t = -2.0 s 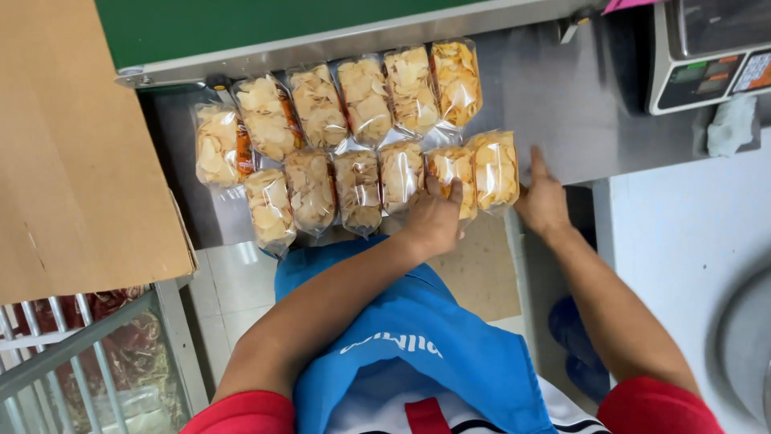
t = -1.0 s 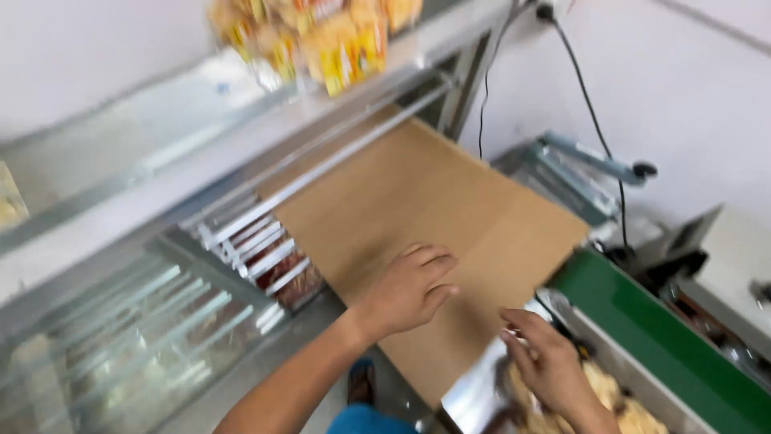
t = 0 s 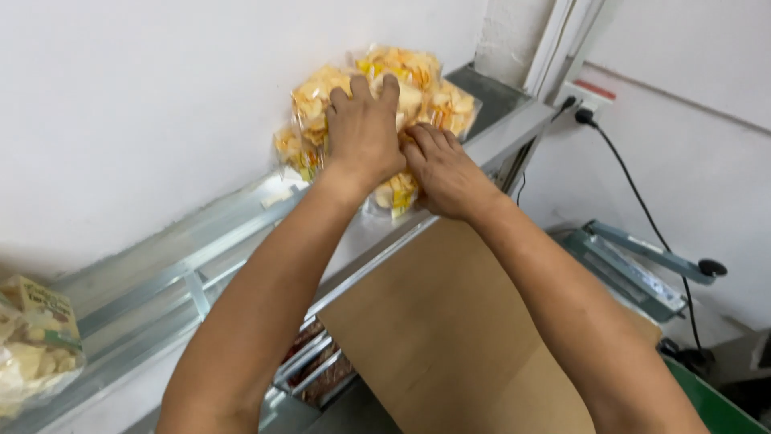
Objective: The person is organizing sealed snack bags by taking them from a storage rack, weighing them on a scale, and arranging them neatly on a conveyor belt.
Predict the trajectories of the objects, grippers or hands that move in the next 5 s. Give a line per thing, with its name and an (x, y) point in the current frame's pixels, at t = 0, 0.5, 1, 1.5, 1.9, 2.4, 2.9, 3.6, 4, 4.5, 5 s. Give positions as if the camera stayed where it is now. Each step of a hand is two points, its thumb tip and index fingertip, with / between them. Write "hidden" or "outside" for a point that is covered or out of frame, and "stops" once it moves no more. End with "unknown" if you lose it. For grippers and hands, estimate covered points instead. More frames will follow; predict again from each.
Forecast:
pale chip bag with orange-brown label: (395, 106) (403, 145) outside outside outside outside hidden hidden hidden hidden hidden
chip bag with yellow label: (400, 187) (453, 218) outside outside outside outside outside stops
chip bag with yellow label: (317, 99) (317, 99) (317, 99) (317, 99) (317, 99) (317, 99) (317, 99) (317, 99) (321, 97) (314, 106) (272, 143)
left hand: (392, 146)/(388, 78) (412, 174)/(381, 105) outside outside outside outside outside (360, 229)/(345, 190) (337, 126)/(282, 74) (316, 128)/(281, 98) (264, 158)/(223, 146)
right hand: (424, 203)/(402, 140) (463, 234)/(460, 196) outside outside outside outside outside (492, 371)/(489, 341) (351, 199)/(356, 145) (301, 168)/(342, 151) (343, 176)/(363, 140)

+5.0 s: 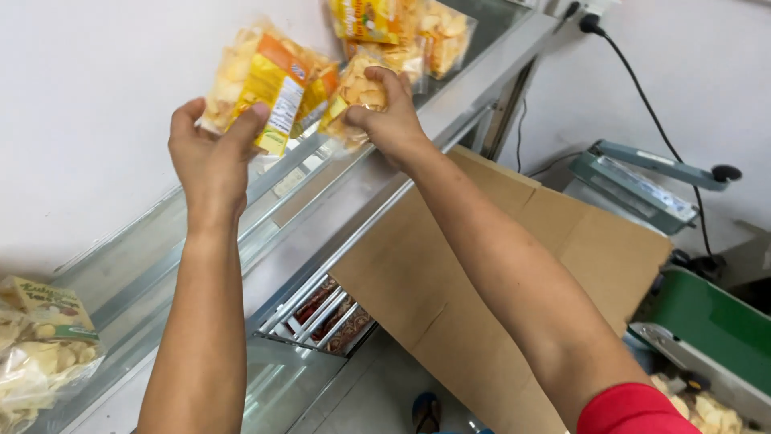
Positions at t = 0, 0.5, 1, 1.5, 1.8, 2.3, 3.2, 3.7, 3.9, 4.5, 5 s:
chip bag with yellow label: (263, 90) (525, 232) outside outside outside outside stops
chip bag with yellow label: (359, 96) (525, 266) outside outside outside outside hidden hidden hidden hidden outside
chip bag with yellow label: (316, 82) (316, 82) (316, 82) (316, 82) (316, 82) (316, 82) (316, 82) (318, 75) (321, 76) (375, 90) outside
chip bag with yellow label: (371, 18) hidden hidden hidden hidden hidden hidden (392, 4) (393, 9) (515, 141) outside
left hand: (259, 107)/(208, 100) (499, 274)/(472, 238) outside outside outside outside (382, 118)/(357, 58) (340, 113)/(278, 81) (350, 114)/(293, 85) (374, 132)/(322, 102) outside
right hand: (348, 118)/(363, 74) (519, 286)/(533, 225) outside outside outside outside (540, 219)/(543, 165) (395, 18)/outside (386, 18)/outside (526, 163)/(594, 97) outside

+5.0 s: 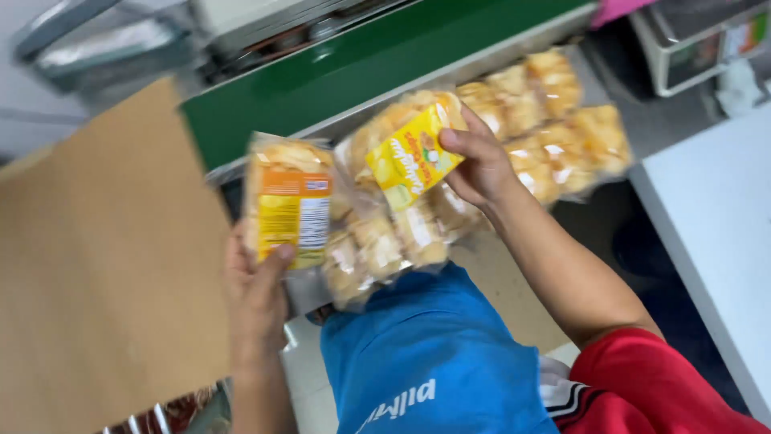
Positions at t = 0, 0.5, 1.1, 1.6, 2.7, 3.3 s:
chip bag with yellow label: (292, 203) (638, 42) (600, 50) (589, 62) stops
chip bag with yellow label: (404, 147) (724, 44) (628, 35) (632, 47) stops
left hand: (294, 243)/(264, 215) (646, 62)/(580, 39) (627, 83)/(600, 59) (539, 149)/(526, 133) (265, 229)/(246, 206) outside
right hand: (441, 138)/(429, 101) (727, 37)/outside (622, 17)/(634, 4) (590, 121)/(617, 90) (419, 125)/(418, 86) outside

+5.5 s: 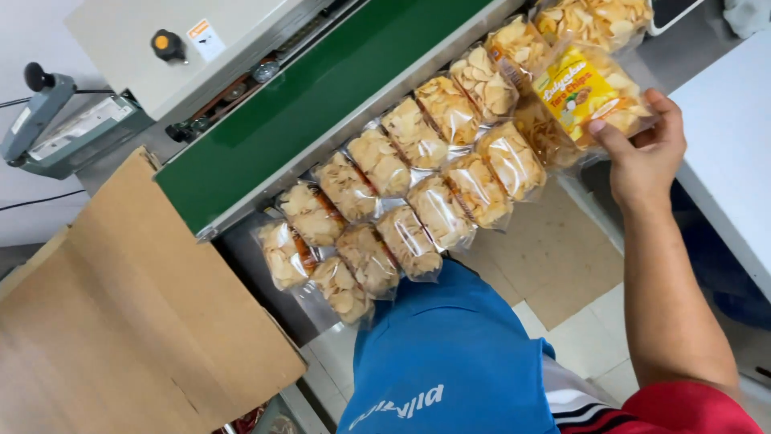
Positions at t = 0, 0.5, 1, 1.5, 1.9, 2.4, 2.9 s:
chip bag with yellow label: (590, 94) (677, 62) (639, 81) stops
chip bag with yellow label: hidden (469, 112) (547, 116) (613, 165) outside (660, 67) (660, 67)
left hand: (44, 299)/(26, 319) (424, 143)/(423, 155) (511, 133)/(511, 145) (561, 177)/(545, 190) (544, 196)/(540, 181) (499, 187)/(489, 177) (460, 231)/(467, 238)
right hand: (593, 124)/(642, 99) (649, 103)/(724, 72) (631, 121)/(698, 83) (657, 177)/(634, 129) outside (728, 63)/(710, 91) (727, 41)/(732, 37)

